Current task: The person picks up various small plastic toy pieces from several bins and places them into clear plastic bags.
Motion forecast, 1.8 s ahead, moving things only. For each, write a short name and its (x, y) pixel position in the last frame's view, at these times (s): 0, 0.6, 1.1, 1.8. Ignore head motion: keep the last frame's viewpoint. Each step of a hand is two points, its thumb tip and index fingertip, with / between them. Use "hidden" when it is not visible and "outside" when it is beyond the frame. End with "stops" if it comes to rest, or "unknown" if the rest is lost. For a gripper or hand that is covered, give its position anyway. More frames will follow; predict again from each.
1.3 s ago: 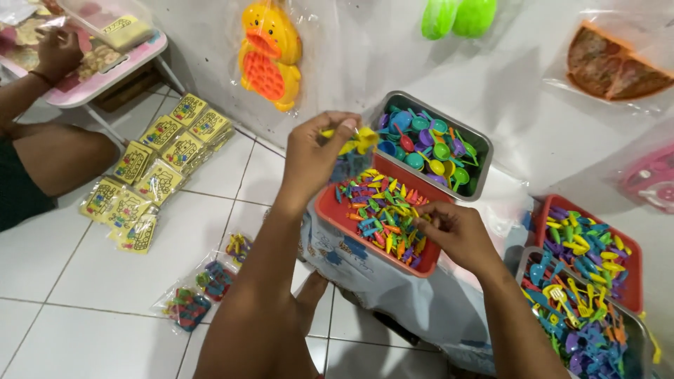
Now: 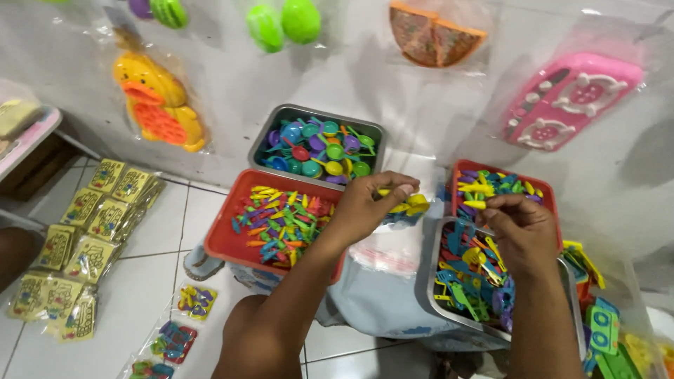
clear plastic bag with toy pieces: (404, 207) (455, 217) (462, 226) (462, 226)
small yellow toy piece: (476, 204) (543, 204) (522, 217) (491, 223)
left hand: (410, 189)/(419, 182) (436, 233)/(442, 229) (434, 240)/(437, 236) (435, 242)/(439, 239)
right hand: (486, 214)/(490, 204) (561, 214)/(564, 205) (536, 222)/(537, 216) (506, 224)/(508, 213)

